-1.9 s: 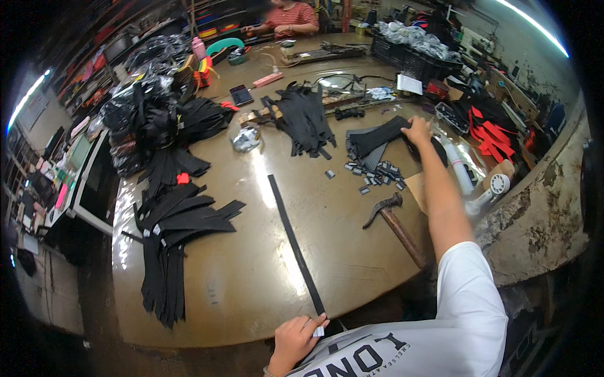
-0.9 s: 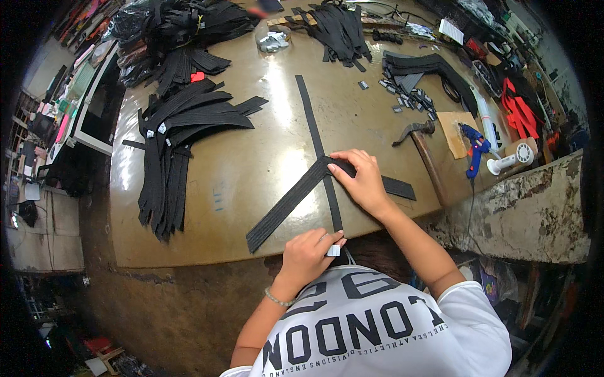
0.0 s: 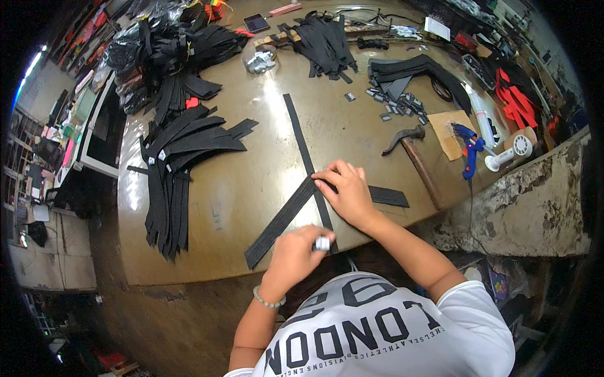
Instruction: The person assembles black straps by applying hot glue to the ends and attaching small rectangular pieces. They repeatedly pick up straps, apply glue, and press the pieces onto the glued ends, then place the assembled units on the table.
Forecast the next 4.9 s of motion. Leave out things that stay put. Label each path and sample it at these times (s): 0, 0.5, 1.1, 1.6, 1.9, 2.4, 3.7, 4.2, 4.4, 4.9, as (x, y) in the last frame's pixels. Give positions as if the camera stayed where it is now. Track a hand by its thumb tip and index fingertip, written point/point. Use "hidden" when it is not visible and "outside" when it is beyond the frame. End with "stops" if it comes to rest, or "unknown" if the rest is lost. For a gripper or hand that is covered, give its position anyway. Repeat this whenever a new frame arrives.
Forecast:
narrow black strap: (310, 171) (310, 171) (310, 171) (310, 171) (310, 171) (310, 171) (310, 171) (310, 171) (310, 171) (310, 189)
wide black V-shaped strap: (314, 183) (315, 183) (315, 183) (315, 183) (315, 183) (315, 183) (314, 187) (316, 204) stops
blue hot glue gun: (470, 145) (470, 145) (389, 123) (343, 152) (352, 178) (478, 146) stops
bunch of small white labels: (323, 244) (305, 208) (309, 203) (310, 204) (310, 204) (304, 208) (282, 227) (294, 212) (295, 212) (304, 218)
left hand: (324, 240)/(327, 231) (301, 211)/(308, 182) (310, 203)/(306, 183) (312, 198)/(307, 182) (311, 199)/(306, 183) (306, 205)/(303, 192) (306, 217)/(304, 220) (309, 209)/(301, 212) (311, 210)/(301, 208) (312, 212)/(310, 202)
right hand: (319, 185)/(317, 179) (421, 176)/(433, 177) (393, 140)/(399, 111) (343, 165)/(349, 142) (353, 193)/(355, 166) (471, 151)/(477, 162) (340, 197)/(339, 189) (343, 215)/(342, 210) (346, 240)/(337, 231) (335, 251)/(319, 238)

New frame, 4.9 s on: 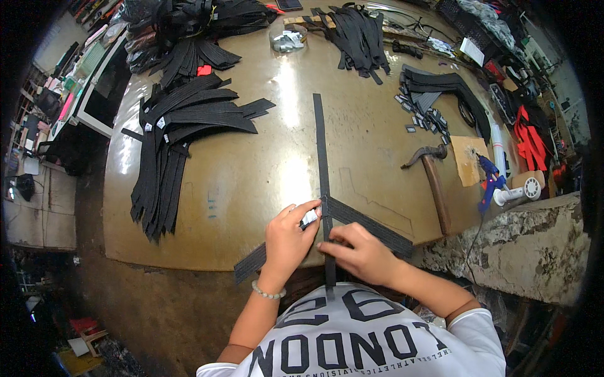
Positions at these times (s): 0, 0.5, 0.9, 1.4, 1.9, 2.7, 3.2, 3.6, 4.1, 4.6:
narrow black strap: (326, 191) (323, 179) (322, 162) (325, 178) (325, 178) (348, 144) (336, 175) (342, 163) (336, 211) (347, 219)
wide black V-shaped strap: (327, 206) (328, 206) (327, 202) (327, 207) (322, 203) (343, 167) (322, 200) (335, 207) (324, 194) (332, 200)
hammer with wooden handle: (433, 179) (433, 179) (433, 179) (433, 179) (342, 213) (437, 161) stops
bunch of small white labels: (309, 219) (310, 213) (314, 213) (297, 228) (302, 228) (311, 222) (304, 220) (310, 211) (308, 201) (314, 206)
left hand: (318, 214)/(317, 202) (320, 213)/(316, 203) (327, 211)/(320, 198) (305, 215)/(303, 206) (307, 221)/(304, 211) (326, 215)/(320, 210) (321, 214)/(312, 204) (322, 212)/(312, 209) (316, 205)/(313, 188) (315, 207)/(326, 190)
right hand: (335, 259)/(321, 243) (328, 192)/(330, 188) (327, 188)/(329, 181) (371, 213)/(372, 193) (343, 224)/(350, 212) (409, 169)/(400, 167) (324, 202)/(323, 204) (333, 194)/(320, 166) (328, 195)/(328, 183) (338, 212)/(334, 204)

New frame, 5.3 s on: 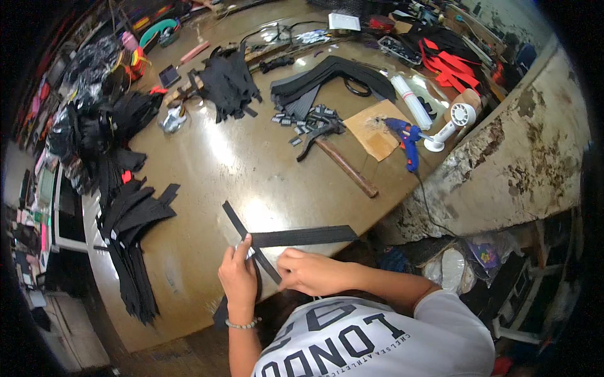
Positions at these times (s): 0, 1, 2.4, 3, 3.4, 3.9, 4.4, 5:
narrow black strap: (250, 243) (221, 245) stops
blue hot glue gun: (407, 137) (274, 207) (407, 133) stops
bunch of small white labels: (249, 254) (257, 259) (236, 261) (237, 272) (253, 261) (257, 261) (244, 269) (245, 266)
left hand: (246, 259)/(248, 235) (256, 256)/(251, 242) (200, 253)/(218, 223) (255, 260)/(256, 258) (268, 252)/(268, 237) (268, 254)/(274, 239) (259, 256)/(257, 252) (259, 253)/(259, 250)
right hand: (295, 292)/(289, 290) (277, 220)/(276, 190) (238, 266)/(242, 248) (276, 248)/(271, 246) (271, 250)/(268, 243) (270, 250)/(276, 231) (268, 257)/(264, 247) (265, 249)/(263, 244)

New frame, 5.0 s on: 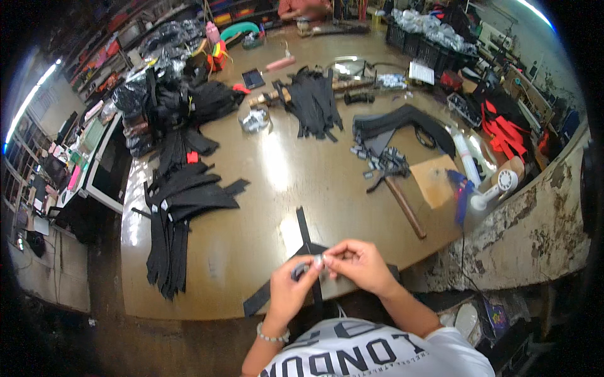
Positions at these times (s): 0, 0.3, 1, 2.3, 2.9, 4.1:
narrow black strap: (308, 245) (308, 245) (308, 245) (308, 245) (311, 252) (301, 217)
bunch of small white labels: (299, 271) (294, 268) (290, 274) (295, 264) (300, 255) (311, 259)
small white printed label: (320, 260) (317, 257) (314, 262) (311, 250) hidden (319, 252)
left hand: (317, 262)/(316, 260) (314, 260)/(314, 257) (309, 264)/(306, 263) (307, 262)/(302, 257) (308, 256)/(298, 253) (311, 265)/(308, 242)
right hand: (325, 260)/(322, 256) (323, 258)/(319, 254) (322, 263)/(319, 260) (317, 251)/(326, 251) (312, 232)/(306, 228) (359, 237)/(360, 220)

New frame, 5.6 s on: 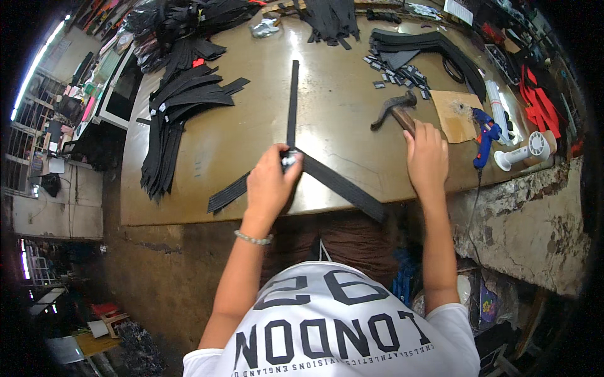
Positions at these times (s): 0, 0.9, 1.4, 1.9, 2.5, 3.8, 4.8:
narrow black strap: (293, 118) (304, 79) hidden hidden hidden hidden hidden
wide black V-shaped strap: (293, 158) (290, 113) (160, 111) stops
hammer with wooden handle: (406, 121) (420, 135) (420, 139) (412, 143) (408, 125) stops
bunch of small white labels: (288, 160) (271, 109) (150, 120) (312, 38) (271, 120) (269, 165) (245, 176)
narrow black strap: hidden hidden hidden (320, 18) (294, 68) (294, 91) (281, 98)
narrow black strap: hidden hidden hidden hidden (290, 66) (280, 83) (272, 106)
left hand: (297, 160)/(283, 151) (264, 116)/(264, 110) (157, 105)/(155, 105) (324, 33)/(310, 44) (288, 110)/(285, 128) (282, 154)/(286, 158) (256, 164)/(258, 168)
right hand: (407, 131)/(417, 119) (424, 145)/(431, 135) (424, 151)/(431, 139) (411, 157)/(422, 142) (367, 148)/(368, 142) (285, 107)/(277, 125) (293, 61)/(297, 58)

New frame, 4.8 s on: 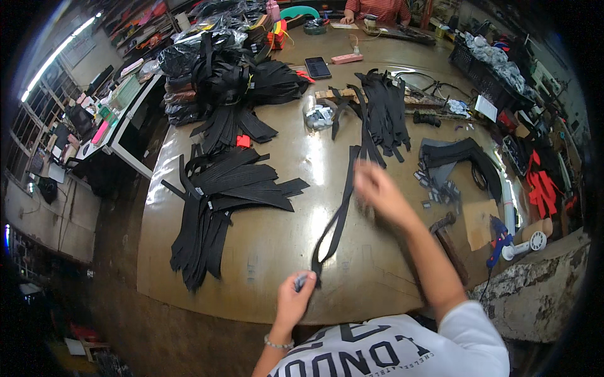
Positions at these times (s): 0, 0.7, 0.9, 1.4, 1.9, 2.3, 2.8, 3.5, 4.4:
blue hot glue gun: (500, 238) (500, 238) (500, 238) (500, 238) (500, 238) (500, 238) (500, 238) (500, 238) (396, 252)
bunch of small white labels: (300, 282) (326, 299) (328, 294) (321, 280) (320, 279) (328, 286) (340, 311) (343, 323) (346, 328)
narrow black strap: (343, 212) (350, 243) (343, 228) (344, 184) (344, 207) (356, 222) (348, 244) stops
narrow black strap: (334, 219) (329, 238) (317, 216) (331, 143) (338, 127) stops
left hand: (313, 273)/(312, 274) (335, 296)/(330, 294) (334, 293)/(329, 289) (332, 274)/(327, 269) (332, 271)/(327, 274) (345, 280)/(338, 281) (351, 310)/(342, 307) (353, 321)/(354, 310) (354, 324)/(354, 315)
right hand: (356, 174)/(355, 164) (354, 181)/(351, 183) (339, 151)/(342, 155) (339, 73)/(336, 72) (354, 139)/(356, 139) (347, 252)/(340, 256) (341, 181)/(343, 176) (387, 225)/(387, 212) (394, 267)/(399, 245)

